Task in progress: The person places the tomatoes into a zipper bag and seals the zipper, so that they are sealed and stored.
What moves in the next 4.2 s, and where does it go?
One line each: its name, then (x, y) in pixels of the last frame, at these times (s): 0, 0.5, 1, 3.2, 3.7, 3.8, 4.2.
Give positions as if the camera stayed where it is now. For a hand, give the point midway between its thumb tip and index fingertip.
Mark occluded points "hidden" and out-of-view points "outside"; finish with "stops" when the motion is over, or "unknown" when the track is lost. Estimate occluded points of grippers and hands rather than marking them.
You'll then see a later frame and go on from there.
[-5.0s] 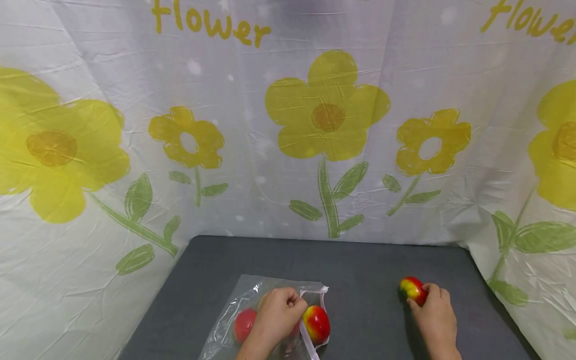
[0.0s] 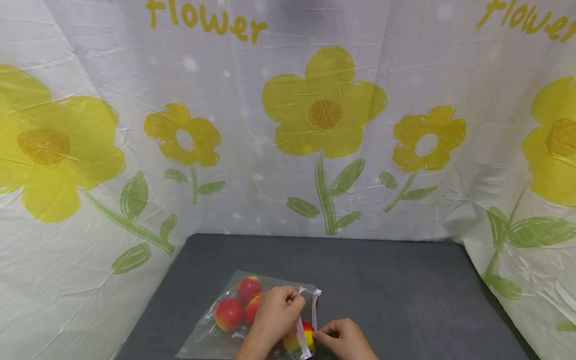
clear zipper bag: (251, 318) (254, 320) (255, 321) (278, 322) (278, 321) (278, 321) (284, 312)
red and yellow tomato: (300, 337) (308, 340) (308, 340) (308, 340) (312, 347) (312, 345) (314, 327)
left hand: (293, 303) (294, 306) (294, 312) (308, 280) (307, 276) (308, 274) (304, 257)
right hand: (311, 335) (315, 333) (326, 328) unknown

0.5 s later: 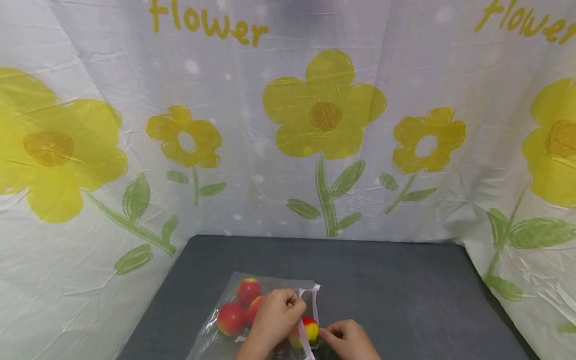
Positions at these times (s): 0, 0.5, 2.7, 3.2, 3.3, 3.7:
clear zipper bag: (255, 320) (256, 321) (278, 322) (278, 322) (279, 322) (284, 313)
red and yellow tomato: (304, 333) (304, 333) (304, 333) (312, 347) (312, 345) (314, 326)
left hand: (294, 307) (295, 312) (309, 281) (308, 277) (308, 275) (304, 258)

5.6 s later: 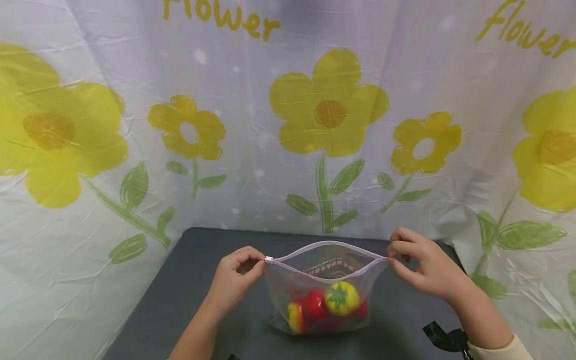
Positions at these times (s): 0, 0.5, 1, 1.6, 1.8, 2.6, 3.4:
clear zipper bag: (322, 290) (321, 291) (323, 289) (319, 296) (316, 297) (309, 302) (284, 292)
red and yellow tomato: (342, 299) (341, 303) (345, 295) (338, 296) (336, 297) (330, 302) (297, 308)
left hand: (262, 264) (264, 264) (265, 261) (263, 262) (261, 262) (245, 261) (234, 226)
right hand: (383, 263) (332, 252) (267, 259) (285, 262) (297, 262) (355, 264) (348, 302)

